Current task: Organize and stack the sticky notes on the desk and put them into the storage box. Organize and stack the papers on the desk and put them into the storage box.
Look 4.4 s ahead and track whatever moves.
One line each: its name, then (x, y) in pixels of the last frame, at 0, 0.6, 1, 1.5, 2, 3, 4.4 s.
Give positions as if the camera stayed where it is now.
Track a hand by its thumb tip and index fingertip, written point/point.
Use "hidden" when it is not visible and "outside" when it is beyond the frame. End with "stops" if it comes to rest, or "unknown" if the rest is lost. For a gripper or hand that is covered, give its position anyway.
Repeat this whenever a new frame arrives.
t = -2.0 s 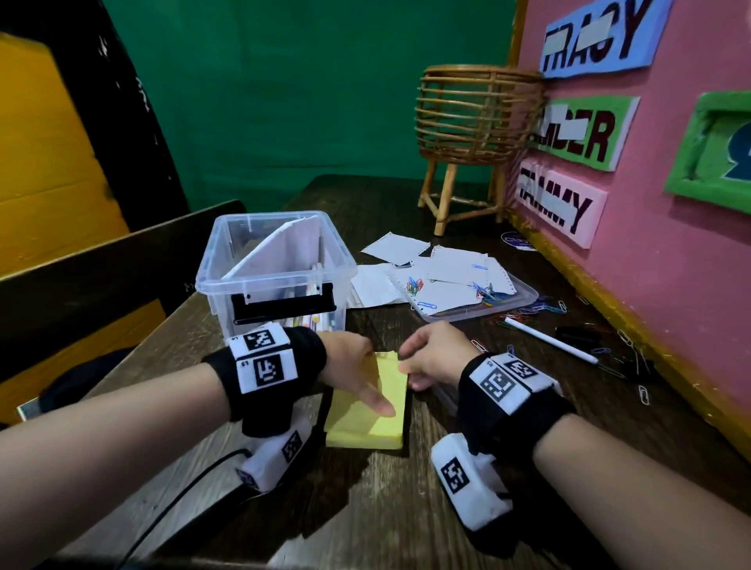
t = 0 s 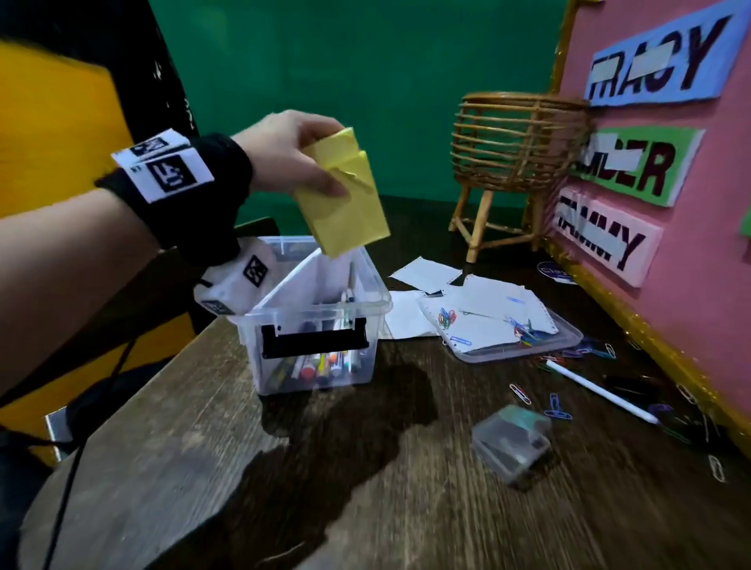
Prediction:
white pen: (601, 393) (601, 393) (601, 393) (601, 393) (601, 393) (572, 374) hidden

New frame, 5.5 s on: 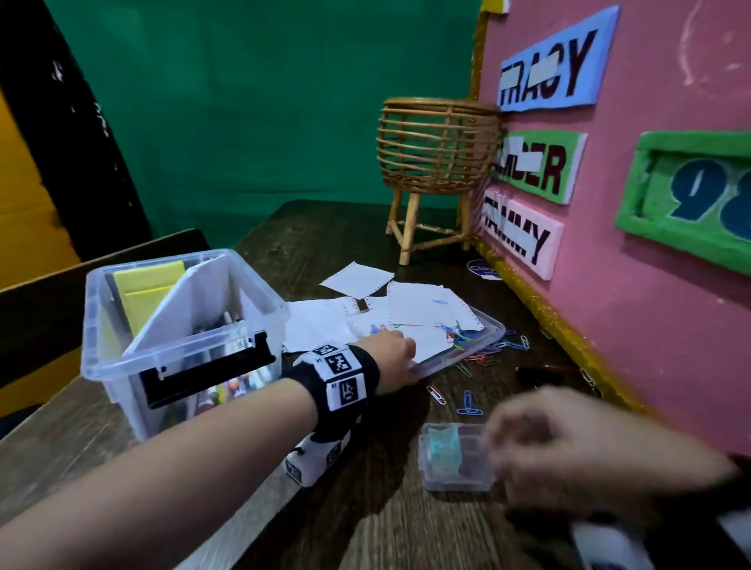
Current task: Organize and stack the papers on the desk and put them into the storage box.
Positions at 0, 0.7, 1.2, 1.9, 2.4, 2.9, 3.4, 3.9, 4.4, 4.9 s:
clear plastic lid: (452, 343) (452, 343) (452, 343) (440, 351) (442, 391) (449, 383) stops
white perforated paper sheet: (418, 304) (418, 304) (474, 288) (516, 283) (530, 283) (506, 289) (527, 272) (530, 250) (480, 318) hidden
white perforated paper sheet: hidden hidden hidden (439, 294) (439, 294) (443, 314) (464, 292) (492, 275) (516, 275) (502, 292)
white perforated paper sheet: (317, 324) (317, 324) (317, 324) (317, 324) (317, 324) (317, 324) (317, 324) (317, 324) (333, 320) (342, 320)
bunch of colored paper clips: (376, 327) (376, 327) (376, 327) (376, 327) (447, 355) (454, 347) stops

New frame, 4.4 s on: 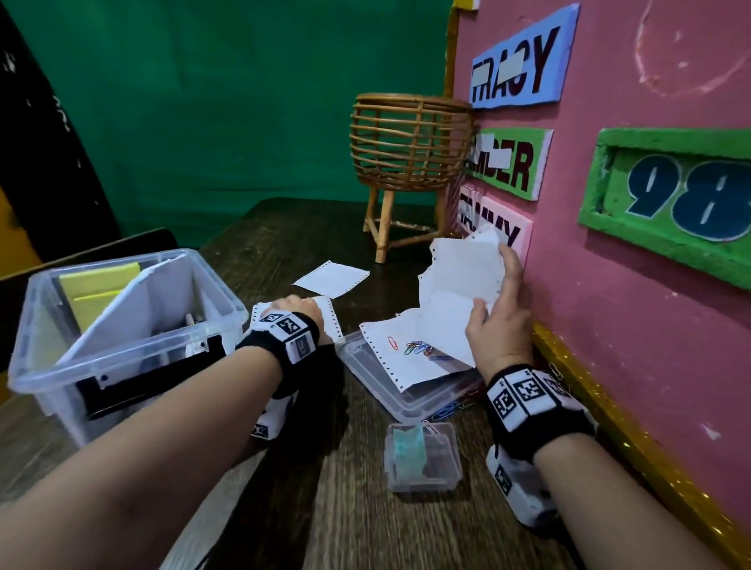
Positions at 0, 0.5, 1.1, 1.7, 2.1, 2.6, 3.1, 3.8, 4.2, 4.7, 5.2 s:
white perforated paper sheet: (466, 273) (455, 290) (447, 289) (458, 285) (462, 293) (469, 305) hidden hidden hidden hidden hidden
white perforated paper sheet: (299, 321) (309, 321) (322, 325) (392, 239) (434, 278) (410, 266) (416, 263) (471, 254) (459, 253) (462, 256) (469, 254)
white perforated paper sheet: (331, 279) (331, 279) (331, 279) (331, 279) (331, 279) (331, 279) (331, 279) (344, 273) (344, 274) (348, 277) (362, 270)
left hand: (326, 338)/(305, 317) (308, 332)/(285, 318) (327, 331)/(292, 318) (358, 259)/(354, 246) (415, 287)/(402, 280) (386, 283)/(391, 267) (406, 269)/(404, 264) (340, 303)/(339, 302) (344, 306)/(333, 300) (341, 304)/(331, 298) (355, 285)/(342, 281)
right hand: (484, 300)/(502, 243) (493, 316)/(483, 261) (492, 308)/(484, 265) (493, 290)/(506, 260) (491, 300)/(494, 256) (496, 307)/(491, 253) (454, 280)/(468, 240) (470, 307)/(477, 256) (465, 300)/(468, 253) (470, 299)/(477, 254) (469, 296)/(479, 252)

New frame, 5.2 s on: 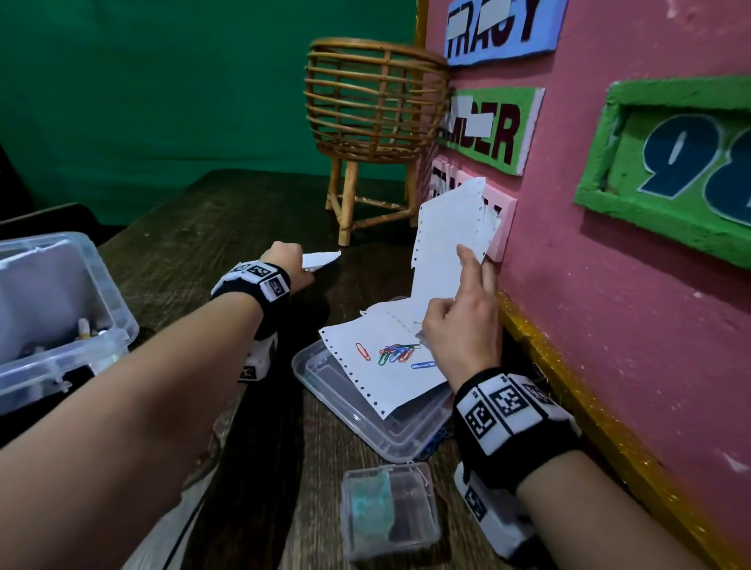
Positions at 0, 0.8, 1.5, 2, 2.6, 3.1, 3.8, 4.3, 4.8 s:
white perforated paper sheet: (315, 260) (483, 282) (498, 297) (496, 295) (486, 293) (503, 302) hidden hidden hidden
white perforated paper sheet: (379, 361) (379, 361) (406, 357) (400, 359) (404, 359) (377, 329) (439, 301) (449, 306) (475, 314)
white perforated paper sheet: hidden hidden hidden hidden hidden (419, 364) (419, 364) (391, 333) (271, 258)
bunch of colored paper clips: (397, 354) (397, 354) (397, 354) (397, 354) (397, 354) (379, 337) (387, 360) (391, 373) hidden
left hand: (311, 275)/(295, 270) (390, 237)/(401, 236) (388, 347)/(393, 307) (376, 350)/(397, 320) (381, 348)/(395, 317) (371, 288)/(383, 269) (449, 266)/(434, 240) (368, 297)/(360, 294) (233, 136)/(249, 130)
right hand: (446, 293)/(459, 239) (472, 298)/(473, 257) (493, 325)/(513, 228) (488, 321)/(510, 228) (487, 320)/(505, 232) (489, 325)/(502, 225) (483, 299)/(509, 244) (492, 299)/(508, 267) (494, 291)/(512, 283)

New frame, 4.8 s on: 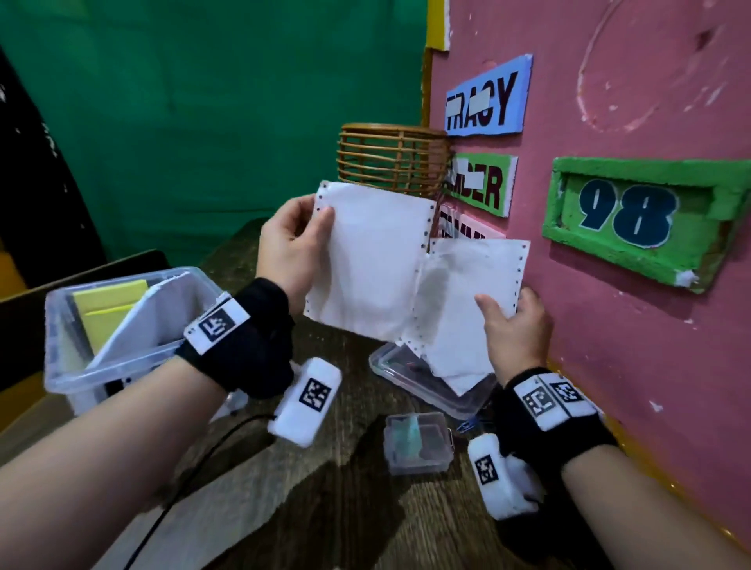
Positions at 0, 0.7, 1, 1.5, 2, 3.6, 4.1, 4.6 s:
white perforated paper sheet: (368, 261) (321, 366) (317, 380) (329, 398) (321, 423) hidden hidden hidden
left hand: (327, 206)/(334, 202) (288, 294)/(288, 316) (312, 299)/(298, 309) (334, 301)/(310, 280) (335, 329)/(321, 331) unknown
right hand: (481, 293)/(494, 289) (362, 349)/(365, 340) (356, 384)/(348, 355) (348, 366)/(355, 331) (323, 398)/(338, 355) unknown

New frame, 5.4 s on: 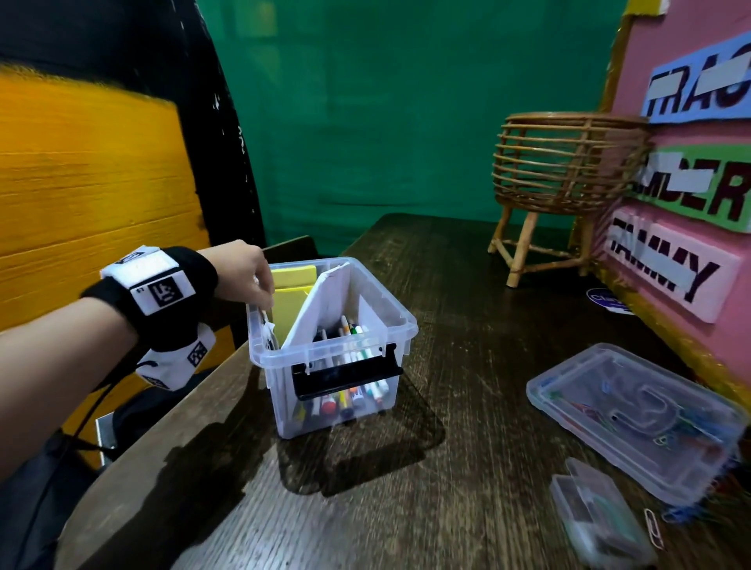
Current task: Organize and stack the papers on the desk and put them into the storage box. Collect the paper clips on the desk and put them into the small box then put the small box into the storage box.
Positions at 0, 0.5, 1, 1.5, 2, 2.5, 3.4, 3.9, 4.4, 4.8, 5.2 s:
small clear plastic box: (601, 515) (601, 515) (584, 486) (567, 455) (573, 465) (579, 476) stops
black binder clip: hidden hidden hidden outside (660, 453) (674, 446) (713, 478) (657, 435) (660, 414) (696, 412) (647, 448)

